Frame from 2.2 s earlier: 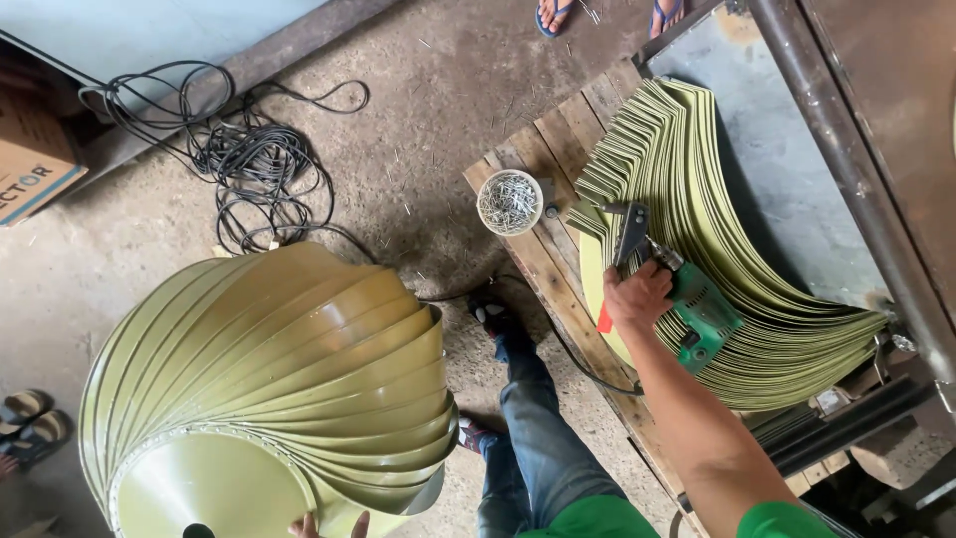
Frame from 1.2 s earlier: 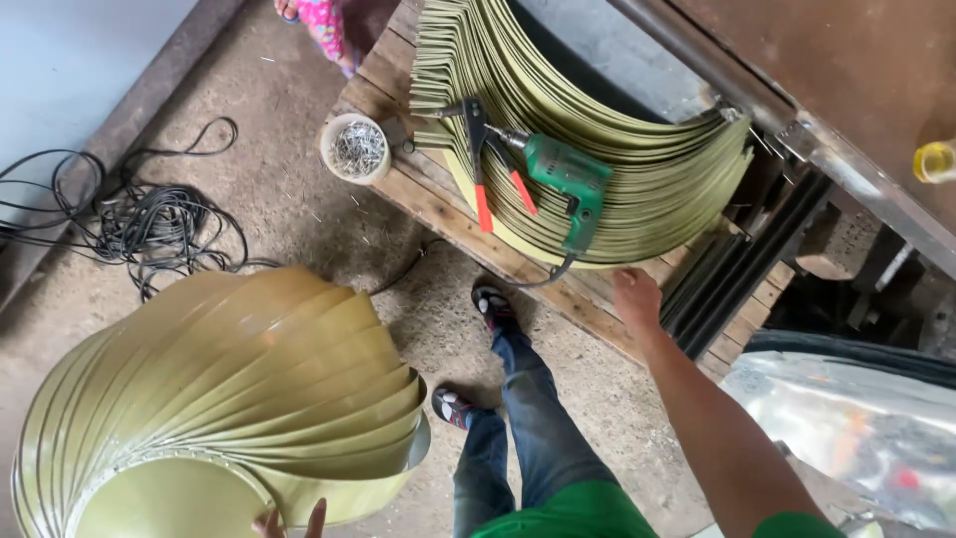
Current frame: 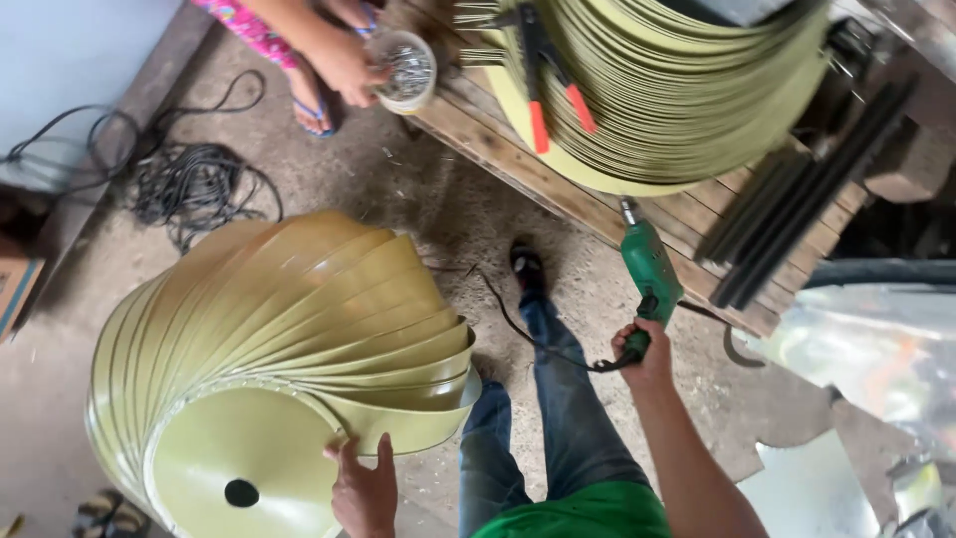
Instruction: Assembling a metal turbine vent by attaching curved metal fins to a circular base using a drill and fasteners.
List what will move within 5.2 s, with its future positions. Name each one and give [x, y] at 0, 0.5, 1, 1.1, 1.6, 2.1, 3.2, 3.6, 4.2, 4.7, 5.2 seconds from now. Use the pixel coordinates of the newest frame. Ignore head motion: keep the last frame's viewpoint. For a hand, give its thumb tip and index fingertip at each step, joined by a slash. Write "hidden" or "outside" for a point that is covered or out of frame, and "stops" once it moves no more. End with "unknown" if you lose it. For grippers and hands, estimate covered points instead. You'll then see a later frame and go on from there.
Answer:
green electric drill: [650, 269] [702, 251] [700, 226] [678, 258] stops
curved yellow-green metal fin: hidden hidden hidden hidden [640, 196] [703, 218] [460, 394] [483, 420] [459, 413] [420, 424] [407, 425]
right hand: [639, 316]/[636, 321] [674, 264]/[668, 262] [680, 224]/[653, 251] [710, 202]/[680, 220] [701, 184]/[682, 201] [702, 213]/[699, 216] [577, 466]/[579, 458] [467, 420]/[467, 388] [454, 415]/[448, 386] [414, 431]/[392, 387] [394, 433]/[373, 387]

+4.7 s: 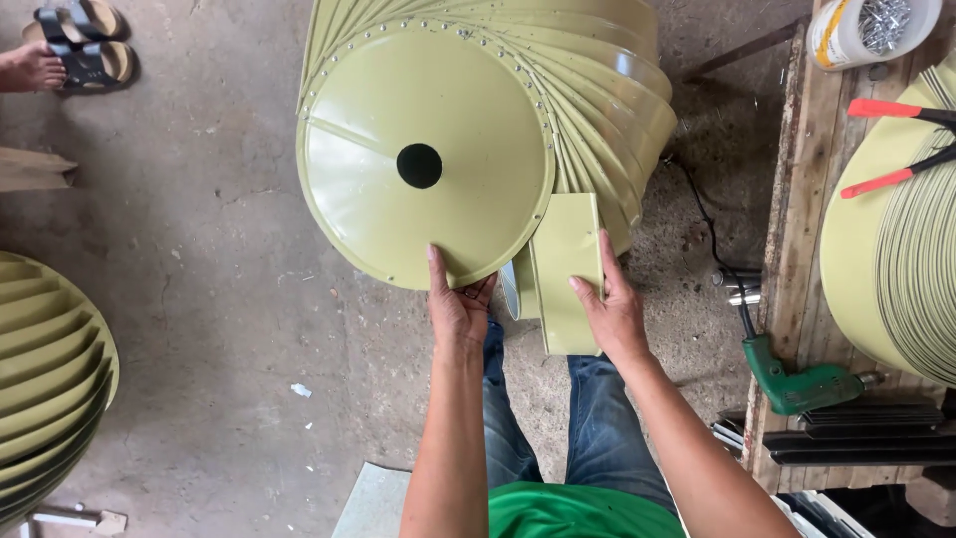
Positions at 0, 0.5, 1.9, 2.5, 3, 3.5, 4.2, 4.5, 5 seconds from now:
curved yellow-green metal fin: [568, 281] [553, 270] [596, 377] [685, 433] [730, 446] outside outside [854, 522] outside
left hand: [430, 252]/[457, 246] [428, 247]/[452, 241] [613, 363]/[614, 370] [751, 432]/[748, 421] [848, 424]/[821, 418] [842, 382]/[794, 413] [790, 476]/[782, 383] outside/[702, 496] [869, 370]/[863, 347]
right hand: [573, 281]/[608, 230] [554, 264]/[588, 211] [637, 377]/[624, 372] [759, 456]/[733, 453] [751, 532]/[749, 497] outside/[665, 454] outside/[723, 527] outside/[756, 511] [875, 501]/[873, 479]

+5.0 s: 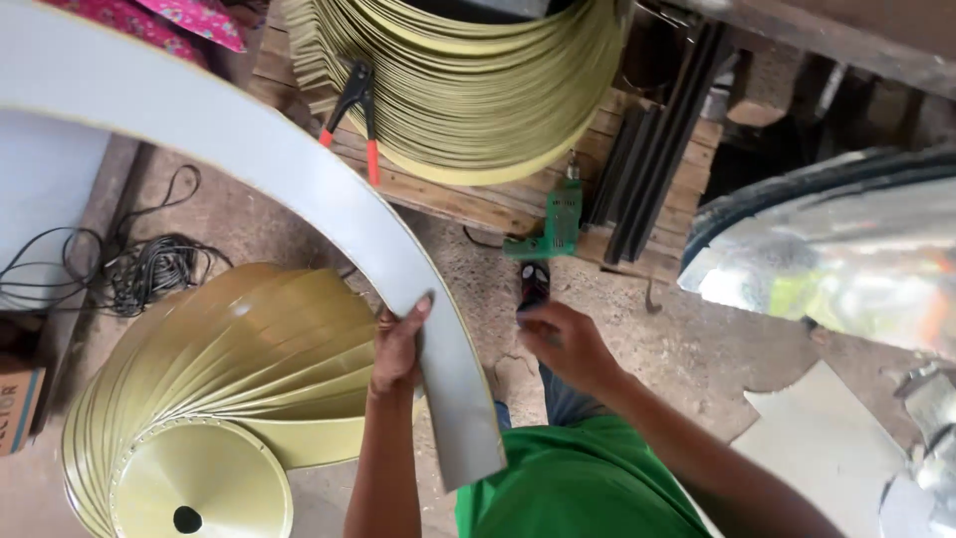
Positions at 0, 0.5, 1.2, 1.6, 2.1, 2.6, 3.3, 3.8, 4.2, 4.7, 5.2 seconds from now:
curved yellow-green metal fin: [306, 187] [243, 172] [209, 43] [450, 42] [880, 237] outside outside outside outside outside outside
left hand: [426, 303]/[424, 287] [406, 220]/[393, 211] [342, 75]/[328, 64] [483, 101]/[482, 84] [831, 299]/[837, 285] outside outside outside outside outside outside
right hand: [517, 348]/[516, 329] [521, 260]/[513, 266] [487, 145]/[490, 126] [585, 218]/[578, 217] [899, 434]/[869, 423] outside outside outside outside outside outside

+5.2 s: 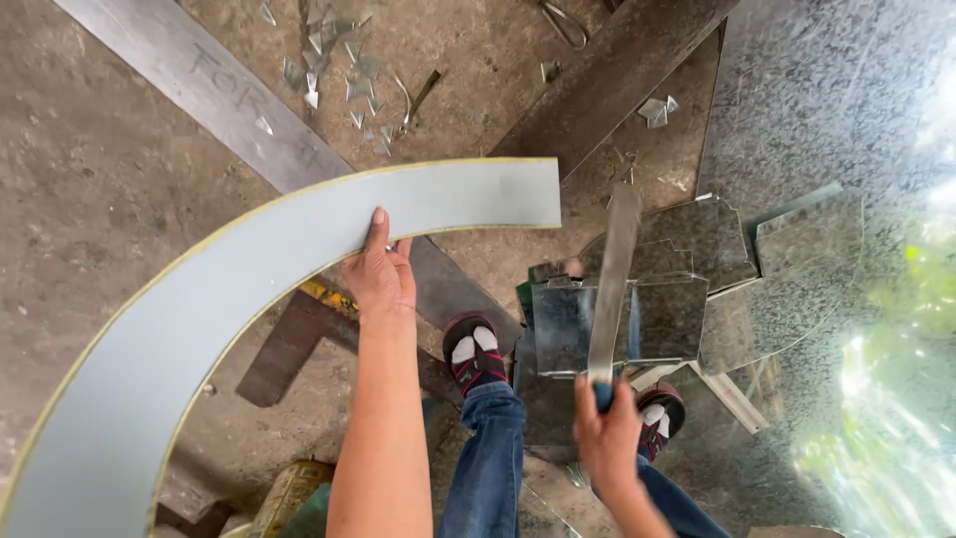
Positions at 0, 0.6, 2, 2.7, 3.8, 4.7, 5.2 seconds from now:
curved yellow-green metal fin: [239, 269] [234, 275] [228, 369] hidden outside outside outside
flat metal file with dark handle: [612, 299] [558, 203] [605, 184] hidden hidden hidden hidden
left hand: [382, 214]/[357, 200] [381, 214]/[361, 205] [380, 270]/[367, 257] outside outside outside outside
right hand: [578, 376]/[588, 388] [587, 278]/[617, 276] [608, 282]/[631, 288] unknown

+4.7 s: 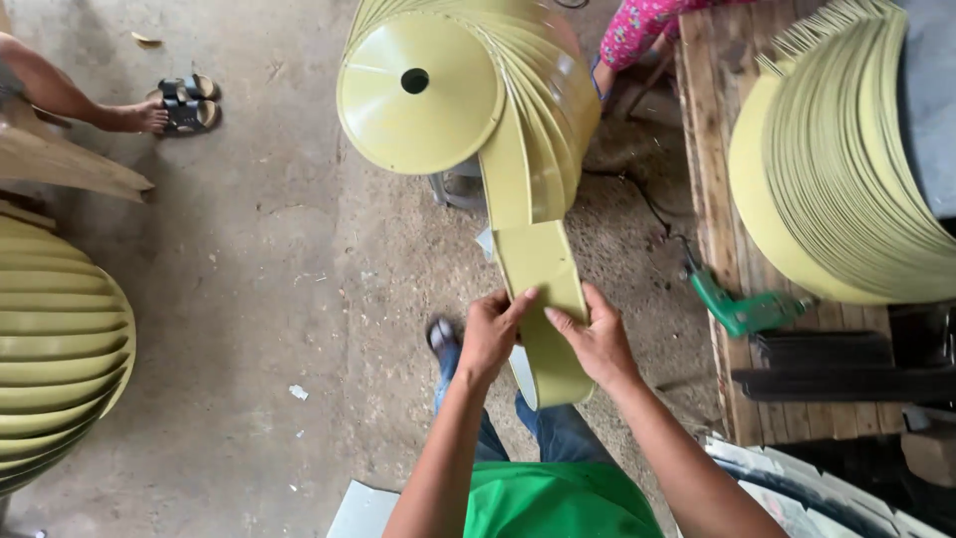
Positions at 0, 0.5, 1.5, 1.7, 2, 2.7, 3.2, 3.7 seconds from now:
curved yellow-green metal fin: [547, 314] [507, 197] [526, 157] [530, 153] [508, 149] [502, 136] [490, 142] [491, 140]
left hand: [529, 290]/[533, 306] [469, 180]/[478, 204] [419, 141]/[436, 158] [421, 140]/[437, 158] [419, 138]/[438, 154] [419, 136]/[438, 156] [419, 140]/[437, 159] [435, 50]/[426, 55]
right hand: [549, 314]/[556, 291] [517, 197]/[557, 166] [529, 174]/[557, 144] [533, 171]/[561, 139] [514, 163]/[539, 131] [502, 147]/[528, 113] [491, 139]/[519, 109] [501, 135]/[520, 110]

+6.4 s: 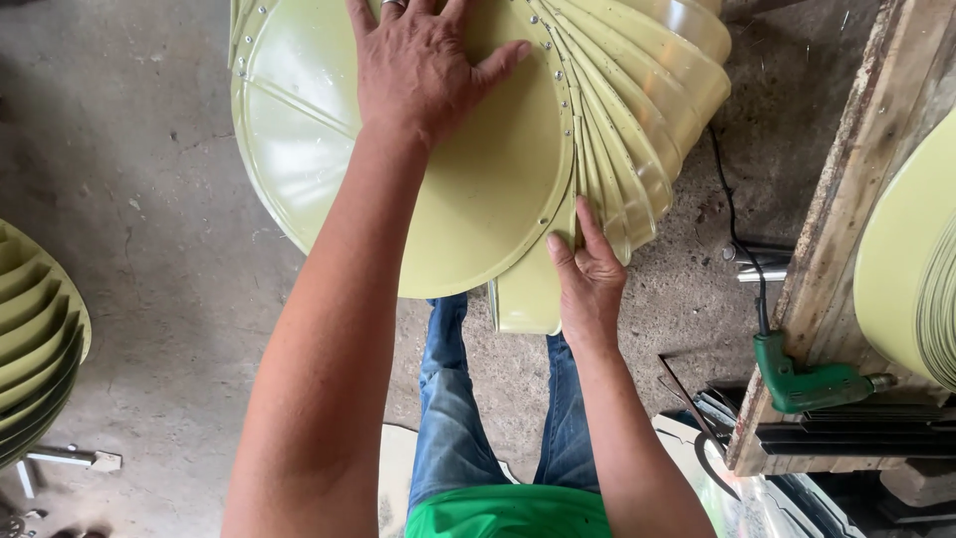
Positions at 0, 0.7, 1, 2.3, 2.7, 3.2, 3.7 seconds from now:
green electric drill: [807, 386] [807, 386] [807, 386] [807, 396] [911, 528] [865, 331] [688, 276]
right hand: [557, 243]/[581, 204] [576, 296]/[595, 264] [535, 316]/[548, 299] [809, 400]/[789, 388] outside/[886, 489] [916, 418]/[934, 301] [687, 348]/[726, 226]

